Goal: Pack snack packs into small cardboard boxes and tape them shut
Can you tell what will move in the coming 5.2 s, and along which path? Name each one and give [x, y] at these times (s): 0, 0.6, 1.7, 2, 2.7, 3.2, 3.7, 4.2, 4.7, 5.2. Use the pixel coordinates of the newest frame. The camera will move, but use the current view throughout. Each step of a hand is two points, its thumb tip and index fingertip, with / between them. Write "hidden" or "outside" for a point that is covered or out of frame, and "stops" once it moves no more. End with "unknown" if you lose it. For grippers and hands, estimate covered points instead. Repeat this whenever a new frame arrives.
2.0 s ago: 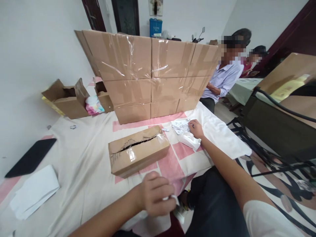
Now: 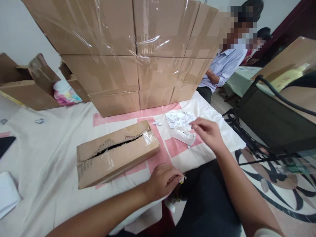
taped cardboard box with torn seam: [118, 153] [118, 153] hidden hidden [131, 157] [132, 159] [134, 158] [194, 115] [205, 105] [212, 98]
white tape dispenser: [183, 136] [183, 136] [183, 136] [183, 136] [183, 136] [183, 136] [183, 136] [183, 136] [183, 136] [185, 128]
small white label sticker: [190, 124] [167, 157] [167, 146] [163, 153] [157, 160] [156, 159] [157, 161] hidden hidden hidden
left hand: [181, 177]/[181, 178] [165, 160]/[165, 158] unknown
right hand: [191, 126]/[188, 127] [176, 159]/[172, 154] [171, 147]/[170, 148] [165, 155]/[165, 155] [158, 162]/[160, 162] [158, 159]/[160, 146] [154, 187]/[156, 138] [209, 141]/[216, 122] unknown

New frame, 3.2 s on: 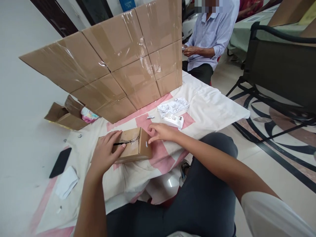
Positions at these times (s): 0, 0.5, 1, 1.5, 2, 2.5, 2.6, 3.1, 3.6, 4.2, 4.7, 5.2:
taped cardboard box with torn seam: [128, 146] [128, 145] [168, 101] [186, 86] [200, 76] stops
white tape dispenser: [174, 121] [174, 121] [174, 121] [174, 121] [173, 114] [173, 115] [174, 116] [174, 116] [177, 114] stops
small white label sticker: [147, 144] [146, 145] hidden hidden hidden hidden hidden hidden hidden [207, 84] stops
left hand: [124, 144]/[123, 132] [124, 143]/[122, 132] [131, 143]/[131, 143] [142, 133]/[143, 138] [143, 135]/[144, 141] [143, 136]/[143, 143] [142, 137]/[143, 143] [148, 134]/[149, 139] [178, 115]/[180, 116] [176, 114]/[178, 117] stops
right hand: [147, 143]/[150, 134] [144, 163]/[142, 128] [181, 118]/[190, 99] unknown

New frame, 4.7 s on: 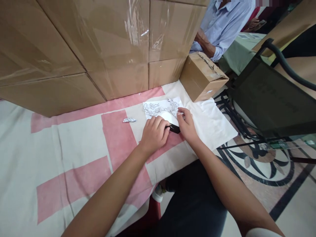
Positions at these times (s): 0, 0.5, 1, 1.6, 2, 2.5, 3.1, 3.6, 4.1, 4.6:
white tape dispenser: [170, 122] [171, 123] [169, 123] [171, 124] [170, 122] [168, 121] [173, 121] [174, 124] [170, 136] [169, 135]
left hand: [169, 127]/[168, 126] [170, 126]/[169, 128] [165, 125]/[165, 127] [168, 126]/[168, 128] [161, 129]/[160, 132] [157, 108]/[159, 104] [161, 110]/[161, 108] [168, 117]/[164, 111] [154, 136]/[155, 128] [176, 153]/[169, 138]
right hand: [178, 112]/[177, 109] [177, 113]/[177, 109] [178, 113]/[177, 110] [177, 113]/[177, 110] [177, 114]/[177, 111] [176, 113]/[175, 110] [200, 110]/[197, 110] [198, 115]/[194, 116] [175, 144]/[174, 128] [174, 122]/[169, 119]

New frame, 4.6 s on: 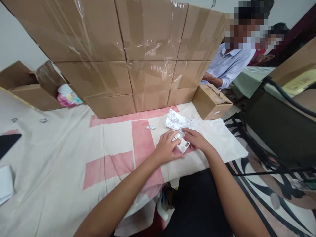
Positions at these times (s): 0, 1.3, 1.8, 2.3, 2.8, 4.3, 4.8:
white tape dispenser: [181, 142] hidden hidden hidden hidden [193, 164] [193, 164]
long cardboard box with loose flaps: [32, 89] [32, 89] [34, 90] [28, 88] [30, 88] [116, 188] hidden
yellow snack pack: hidden [21, 89] [21, 89] [21, 89] [17, 78] outside outside
right hand: [186, 133]/[182, 131] [37, 104]/[30, 92] [31, 98]/[36, 92] [29, 100]/[34, 93] [28, 99]/[31, 93] [150, 220]/[139, 225] unknown

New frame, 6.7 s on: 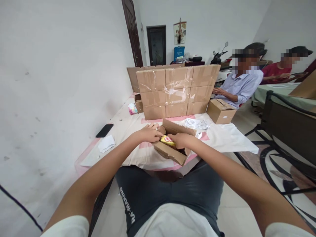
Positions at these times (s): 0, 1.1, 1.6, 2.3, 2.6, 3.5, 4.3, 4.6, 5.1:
long cardboard box with loose flaps: [171, 144] [174, 143] [175, 142] [175, 141] [175, 141] [171, 136] [167, 134] [167, 133] [163, 134]
left hand: [159, 137]/[163, 137] [168, 144]/[174, 135] [171, 142]/[174, 136] [172, 141]/[174, 136] [172, 139]/[174, 135] [171, 141]/[171, 134] [165, 142]/[163, 131] [164, 143]/[162, 131] [124, 151]/[121, 152]
right hand: [176, 149]/[168, 138] [192, 142]/[186, 139] [192, 140]/[187, 137] [193, 139]/[190, 135] [194, 139]/[190, 133] [182, 141]/[185, 133] [177, 131]/[178, 125] stops

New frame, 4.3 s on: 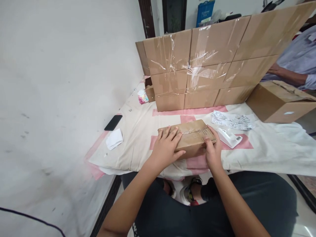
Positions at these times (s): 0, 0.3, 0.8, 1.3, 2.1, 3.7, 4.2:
long cardboard box with loose flaps: [188, 139] [188, 139] [183, 138] [179, 136] stops
left hand: [184, 152]/[182, 134] [184, 152]/[181, 134] [130, 158]/[127, 157] [140, 174]/[138, 170] [186, 172]/[190, 174] unknown
right hand: [206, 136]/[206, 126] [205, 137]/[206, 126] [204, 137]/[204, 125] [243, 126]/[238, 124] [238, 129]/[235, 138] [230, 132]/[236, 138] [235, 134]/[247, 140]

